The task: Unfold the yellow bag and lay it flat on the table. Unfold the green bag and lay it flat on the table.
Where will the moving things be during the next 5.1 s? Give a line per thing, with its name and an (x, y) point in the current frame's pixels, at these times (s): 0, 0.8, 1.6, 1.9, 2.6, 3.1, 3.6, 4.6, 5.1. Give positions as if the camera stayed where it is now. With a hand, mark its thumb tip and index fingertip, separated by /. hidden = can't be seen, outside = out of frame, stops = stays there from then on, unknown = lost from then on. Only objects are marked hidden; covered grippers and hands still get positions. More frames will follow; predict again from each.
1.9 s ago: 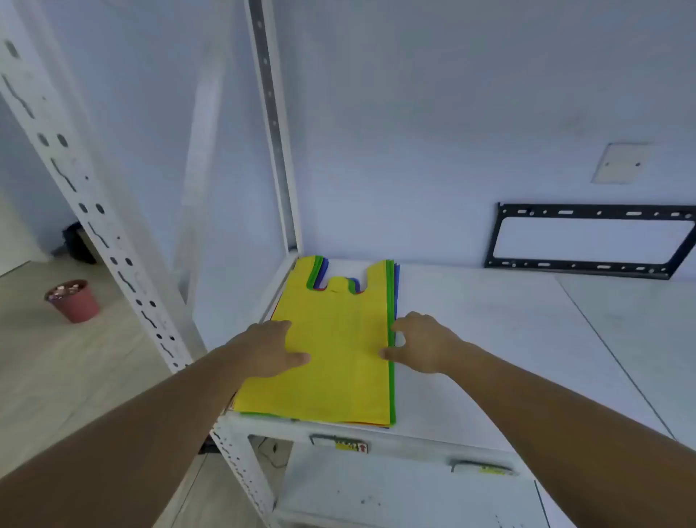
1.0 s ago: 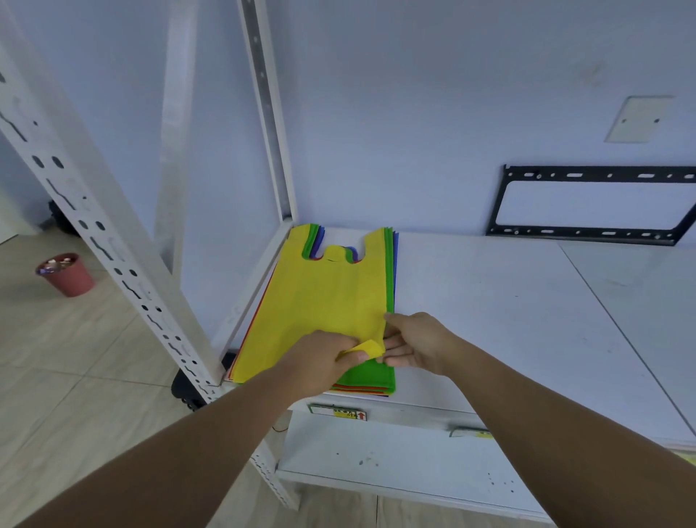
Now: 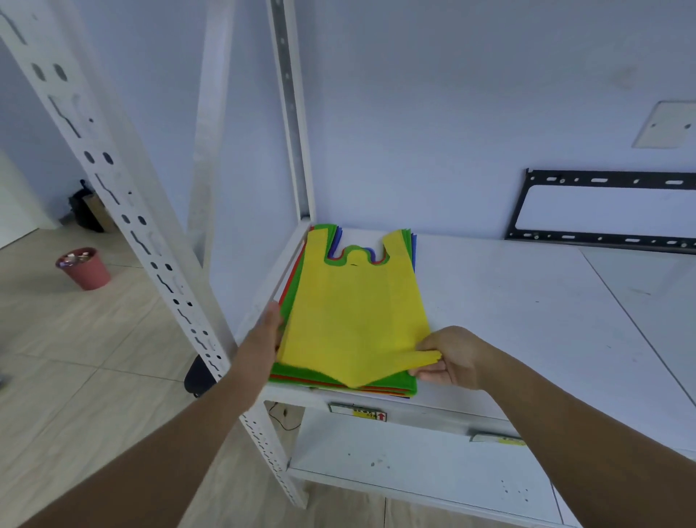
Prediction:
yellow fabric bag: (355, 316) (479, 313) (510, 289) (549, 178) (505, 333) stops
green fabric bag: (304, 375) (304, 375) (304, 375) (304, 375) (304, 375) (304, 375) (304, 375) (332, 306) (337, 306)
left hand: (279, 298)/(294, 322) (441, 326)/(429, 306) (477, 292)/(464, 253) (497, 187)/(480, 144) (453, 345)/(453, 341) (411, 358)/(392, 321) (375, 395)/(372, 341) (362, 348)/(345, 356) (368, 381)/(370, 367)
right hand: (419, 350)/(412, 354) (544, 341)/(537, 345) (572, 311)/(560, 297) (624, 197)/(618, 176) (575, 365)/(590, 369) (467, 332)/(474, 343) (424, 350)/(422, 353) (410, 348)/(410, 351) (390, 335)/(383, 335)

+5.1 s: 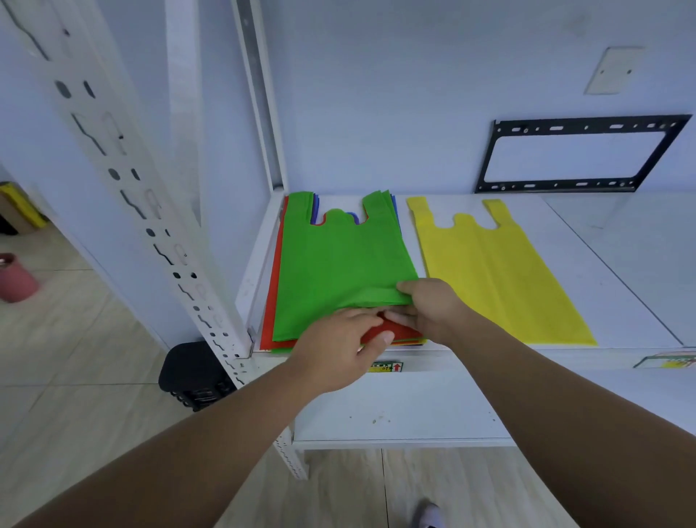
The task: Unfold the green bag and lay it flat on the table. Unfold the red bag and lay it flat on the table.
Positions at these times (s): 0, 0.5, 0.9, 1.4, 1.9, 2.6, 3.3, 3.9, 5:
green fabric bag: (341, 267) (352, 270) (375, 252) (554, 151) (608, 258) (611, 279) stops
red fabric bag: (394, 332) (394, 332) (394, 332) (394, 332) (394, 332) (394, 332) (394, 332) (394, 332) (340, 264)
left hand: (388, 331)/(383, 321) (294, 260)/(315, 299) (337, 265)/(343, 263) (522, 141)/(511, 134) (588, 276)/(570, 277) (579, 281)/(548, 261) (426, 310)/(396, 287) (379, 342)/(365, 308) (316, 279)/(326, 304)
right hand: (396, 288)/(389, 290) (405, 299)/(403, 310) (438, 262)/(428, 270) (664, 141)/(648, 120) outside (684, 277)/outside (475, 286)/(480, 290) (429, 297)/(414, 304) (403, 297)/(395, 302)

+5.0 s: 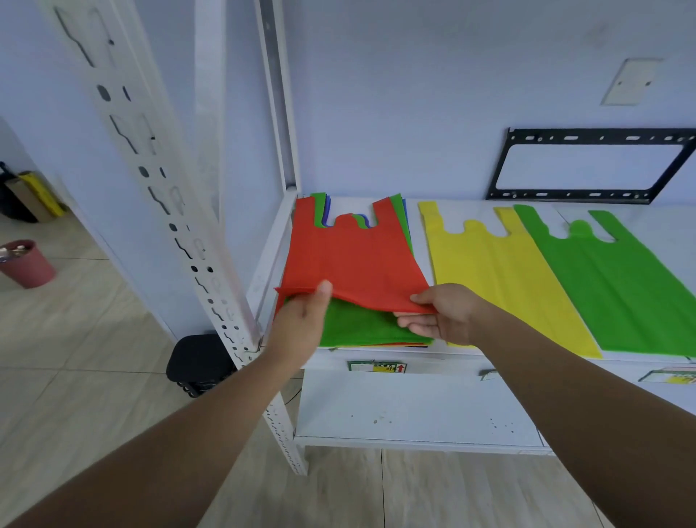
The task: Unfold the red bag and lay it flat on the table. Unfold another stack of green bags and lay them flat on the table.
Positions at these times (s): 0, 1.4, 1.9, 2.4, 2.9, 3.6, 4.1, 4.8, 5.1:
red fabric bag: (350, 265) (608, 207) outside outside outside outside stops
stack of green fabric bags: (359, 327) (359, 327) (359, 327) (359, 327) (359, 327) (359, 327) (359, 327) (355, 270) (354, 268)
left hand: (326, 278)/(334, 303) (620, 223)/(614, 201) outside outside outside outside/(675, 273) (471, 305)/(456, 278) (403, 338)/(391, 306) (396, 315)/(386, 307)
right hand: (410, 299)/(401, 304) outside outside outside outside outside (542, 293)/(548, 284) (446, 305)/(434, 308) (432, 303)/(427, 313)

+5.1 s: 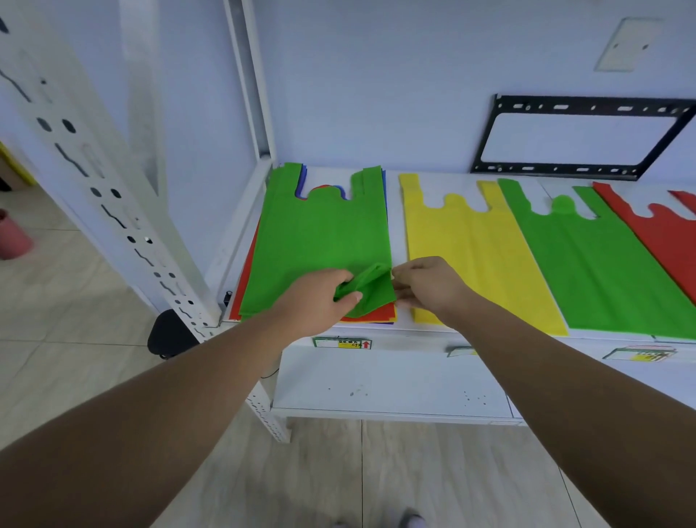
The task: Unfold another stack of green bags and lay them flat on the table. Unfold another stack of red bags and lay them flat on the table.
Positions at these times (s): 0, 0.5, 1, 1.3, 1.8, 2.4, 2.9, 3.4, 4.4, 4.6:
stack of green fabric bags: (321, 242) (319, 244) (340, 253) (343, 259) (466, 181) (669, 57) (572, 260) (568, 277) (596, 265) (596, 265)
left hand: (361, 291)/(353, 283) (397, 315)/(390, 323) (239, 240)/(291, 268) (300, 285)/(299, 290) (437, 157)/(433, 161) (680, 24)/(685, 4) (576, 256)/(565, 252) (574, 282)/(562, 286) (421, 287)/(393, 255) (390, 320)/(369, 273)
right hand: (399, 279)/(394, 290) (377, 276)/(366, 283) (411, 293)/(395, 300) (401, 291)/(401, 305) (566, 170)/(560, 179) outside (691, 275)/(682, 286) (684, 296)/(683, 305) (466, 268)/(460, 261) (422, 280)/(413, 290)

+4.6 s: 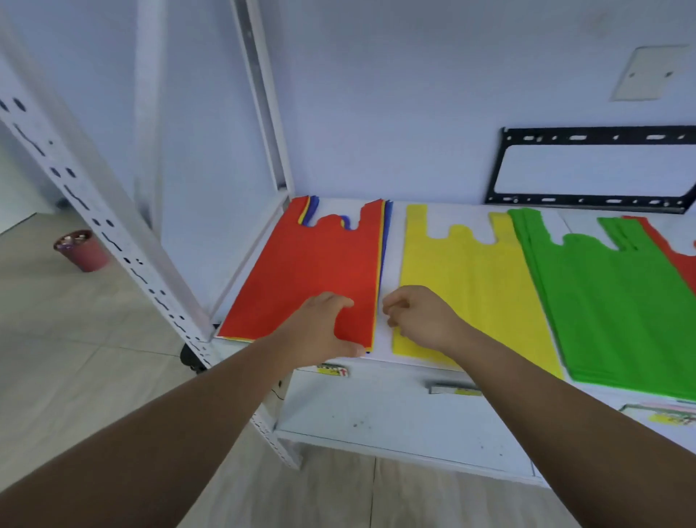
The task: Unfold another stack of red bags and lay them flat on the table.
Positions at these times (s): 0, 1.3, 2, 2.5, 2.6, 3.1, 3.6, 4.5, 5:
stack of red fabric bags: (313, 274) (303, 272) (303, 275) (320, 296) (325, 303) (370, 285) (589, 334) outside outside
left hand: (363, 349)/(351, 300) (335, 325)/(337, 315) (340, 336)/(339, 345) (216, 269)/(275, 303) (260, 286)/(281, 312) (311, 297)/(312, 308) (511, 316)/(502, 328) outside outside
right hand: (398, 311)/(390, 321) (378, 322)/(352, 317) (352, 300)/(353, 306) (370, 325)/(365, 337) (370, 326)/(370, 340) (425, 312)/(424, 325) (694, 387)/outside outside outside

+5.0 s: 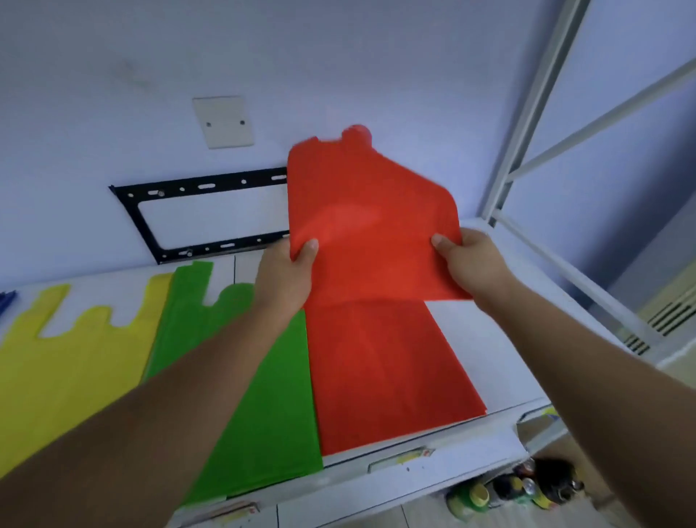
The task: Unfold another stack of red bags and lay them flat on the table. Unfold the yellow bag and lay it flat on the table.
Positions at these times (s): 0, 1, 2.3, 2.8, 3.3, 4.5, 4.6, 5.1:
stack of red fabric bags: (372, 226) (257, 296) stops
left hand: (314, 235)/(320, 247) (319, 353)/(308, 364) (116, 522)/(94, 475) outside outside outside outside outside
right hand: (433, 236)/(430, 250) (437, 344)/(455, 336) (201, 468)/(217, 400) outside outside outside outside outside

